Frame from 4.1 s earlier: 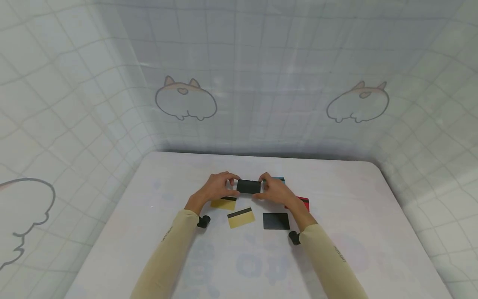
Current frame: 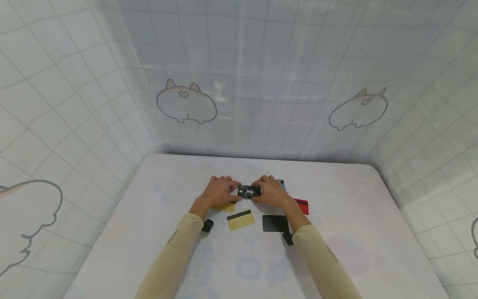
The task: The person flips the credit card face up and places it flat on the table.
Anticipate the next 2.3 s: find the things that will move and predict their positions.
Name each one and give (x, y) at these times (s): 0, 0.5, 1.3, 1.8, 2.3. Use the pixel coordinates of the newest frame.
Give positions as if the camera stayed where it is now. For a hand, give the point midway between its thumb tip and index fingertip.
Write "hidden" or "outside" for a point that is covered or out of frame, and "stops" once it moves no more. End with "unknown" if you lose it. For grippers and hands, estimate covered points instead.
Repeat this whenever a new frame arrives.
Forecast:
left hand: (235, 192) (235, 191) (234, 192) (233, 191) (225, 195)

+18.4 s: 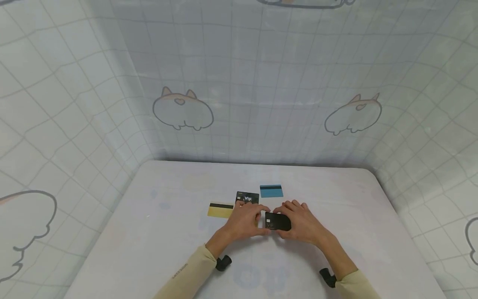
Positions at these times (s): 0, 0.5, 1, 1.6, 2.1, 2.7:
plain dark gray credit card: (278, 221) (276, 220) (276, 223) (275, 227) (275, 229) (275, 231)
left hand: (265, 224) (261, 224) (261, 226) (260, 230) stops
right hand: (270, 226) (271, 225) (275, 229) (274, 232) stops

